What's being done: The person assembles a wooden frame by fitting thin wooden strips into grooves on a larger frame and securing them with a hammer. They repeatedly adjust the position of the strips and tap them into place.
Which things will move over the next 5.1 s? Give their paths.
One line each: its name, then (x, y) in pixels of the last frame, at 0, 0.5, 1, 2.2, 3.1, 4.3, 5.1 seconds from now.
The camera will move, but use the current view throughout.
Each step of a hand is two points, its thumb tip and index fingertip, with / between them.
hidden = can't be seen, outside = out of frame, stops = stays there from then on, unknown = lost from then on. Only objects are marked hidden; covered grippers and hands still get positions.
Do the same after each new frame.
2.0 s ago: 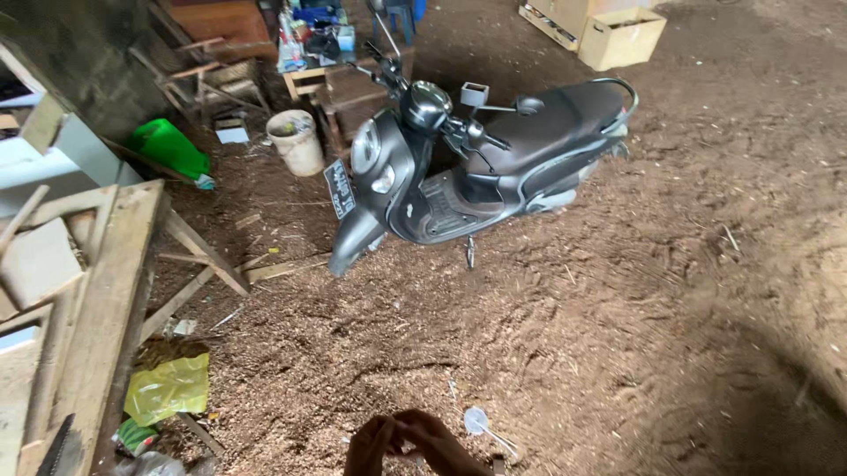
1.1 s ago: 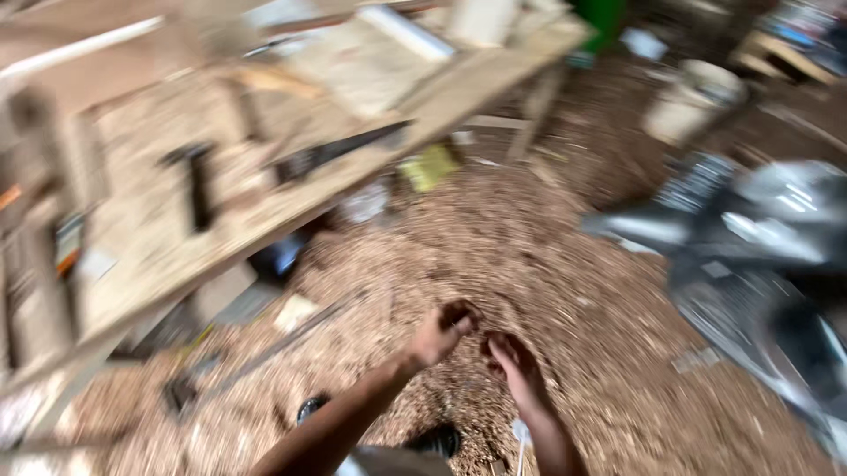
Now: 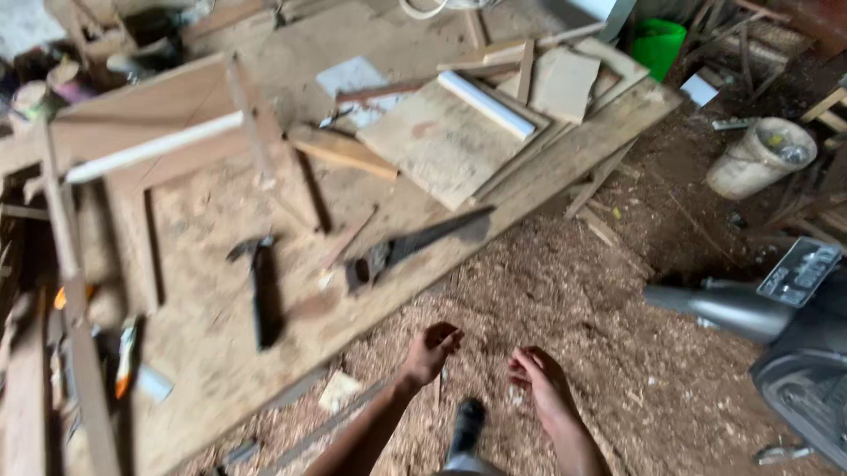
long pale wooden strip: (545, 42) (545, 42) (545, 42) (559, 20) (536, 44) (531, 63) outside
pointed plywood offcut: (482, 58) (482, 58) (482, 58) (497, 65) (468, 69) (473, 73) outside
left hand: (456, 332)/(459, 331) (504, 225)/(505, 229) (542, 136)/(542, 142) (532, 77)/(527, 83) (515, 101)/(522, 114) (505, 98)/(514, 103) (505, 30)/(503, 47)
right hand: (519, 349)/(513, 358) (542, 217)/(536, 227) (567, 141)/(563, 149) (540, 48)/(538, 50) (539, 121)/(548, 135) (543, 125)/(526, 137) outside

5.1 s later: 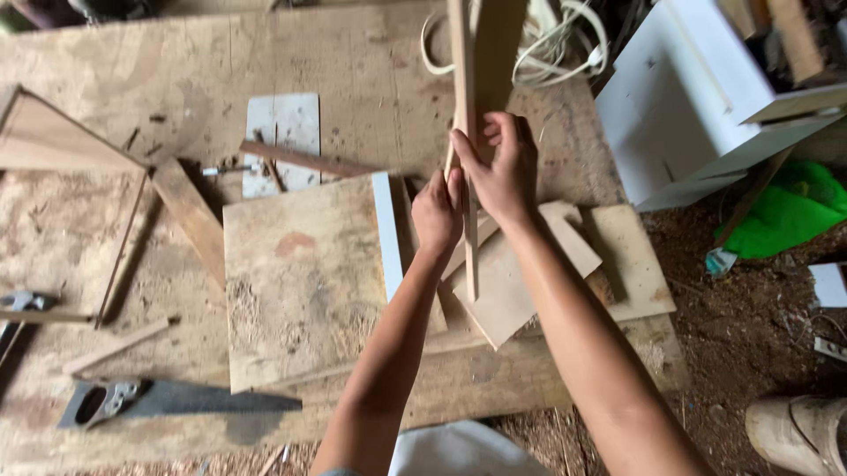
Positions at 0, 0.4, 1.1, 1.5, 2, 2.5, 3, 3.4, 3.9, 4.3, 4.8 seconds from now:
long pale wooden strip: (464, 130) (481, 134) (474, 150) (497, 171) (622, 216) (546, 224) (384, 259) (238, 350) outside outside outside
pointed plywood offcut: (495, 66) (539, 37) (534, 63) (537, 85) (456, 178) (476, 219) (476, 219) (476, 219) (476, 219) hidden hidden
left hand: (458, 169)/(453, 187) (461, 168)/(456, 182) (463, 164)/(460, 179) (471, 167)/(466, 192) (431, 184)/(409, 178) (471, 285)/(461, 294) (367, 326)/(374, 328) (246, 444)/(259, 443) outside outside outside
right hand: (461, 133)/(488, 121) (469, 126)/(485, 131) (496, 102)/(474, 142) (536, 130)/(504, 155) (716, 183)/(644, 203) (656, 161)/(584, 185) (399, 305)/(386, 307) (269, 390)/(269, 399) outside outside outside

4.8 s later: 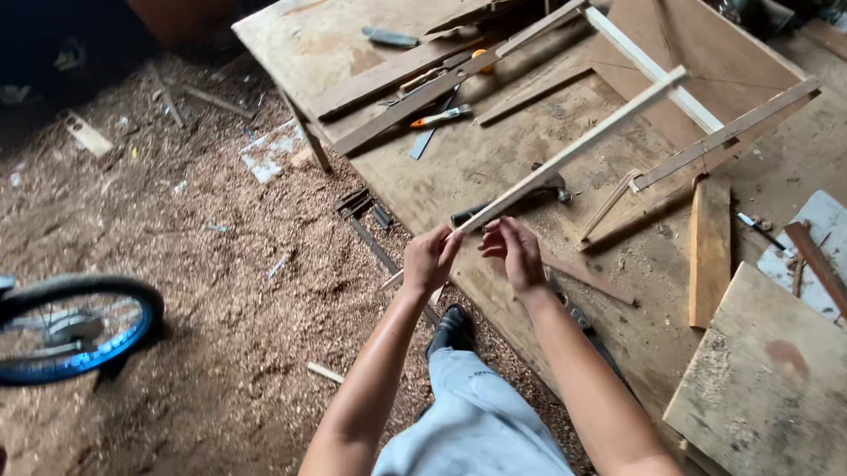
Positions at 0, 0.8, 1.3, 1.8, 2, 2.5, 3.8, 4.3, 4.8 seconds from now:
long pale wooden strip: (532, 181) (559, 150) (563, 198) (556, 239) (532, 272) (507, 300) (496, 288) stops
claw hammer with black handle: (513, 201) (537, 241) (505, 284) (489, 300) (480, 296) (450, 296) (461, 290) (468, 288) (455, 276)
left hand: (460, 235)/(446, 249) (501, 153)/(482, 160) (519, 182)/(504, 186) (537, 216)/(537, 208) (525, 248)/(530, 249) (516, 278)/(521, 281) (542, 280)/(534, 278) stops
right hand: (505, 225)/(490, 232) (540, 209)/(536, 225) (502, 250)/(499, 257) (496, 271)/(475, 281) (493, 267)/(475, 275) (477, 277)/(465, 286) (484, 269)/(472, 271) (492, 267)/(481, 271) (483, 261)/(471, 263)

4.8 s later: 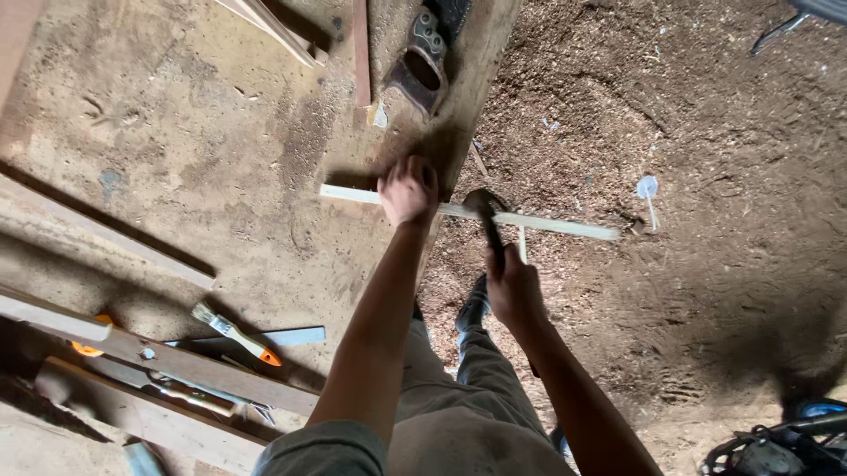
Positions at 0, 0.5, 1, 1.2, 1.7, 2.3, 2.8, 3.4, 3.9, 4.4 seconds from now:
long pale wooden strip: (466, 212) (464, 219) (463, 213) (463, 209) (465, 208) (462, 205) (467, 206) (517, 255) (508, 224) (536, 212)
claw hammer with black handle: (499, 258) (500, 256) (517, 245) (527, 239) (508, 252) (507, 219) (504, 217) (512, 232) (515, 207) (551, 204)
short pale wooden strip piece: hidden hidden hidden hidden hidden hidden hidden (375, 180) (386, 183) (353, 150)
left hand: (422, 159)/(418, 165) (419, 166)/(416, 170) (413, 159)/(412, 170) (414, 156)/(413, 167) (415, 154)/(417, 167) (413, 148)/(413, 160) (415, 149)/(413, 159) (419, 140)/(412, 158) (429, 193)/(419, 181) (407, 64)/(353, 29)
right hand: (490, 247)/(495, 257) (489, 258)/(491, 239) (505, 246)/(516, 232) (518, 244)/(519, 253) (492, 253)/(501, 260) (490, 219)/(507, 220) (484, 209)/(501, 210) (489, 219)/(504, 233) (497, 188)/(486, 197) (532, 181)/(518, 189)

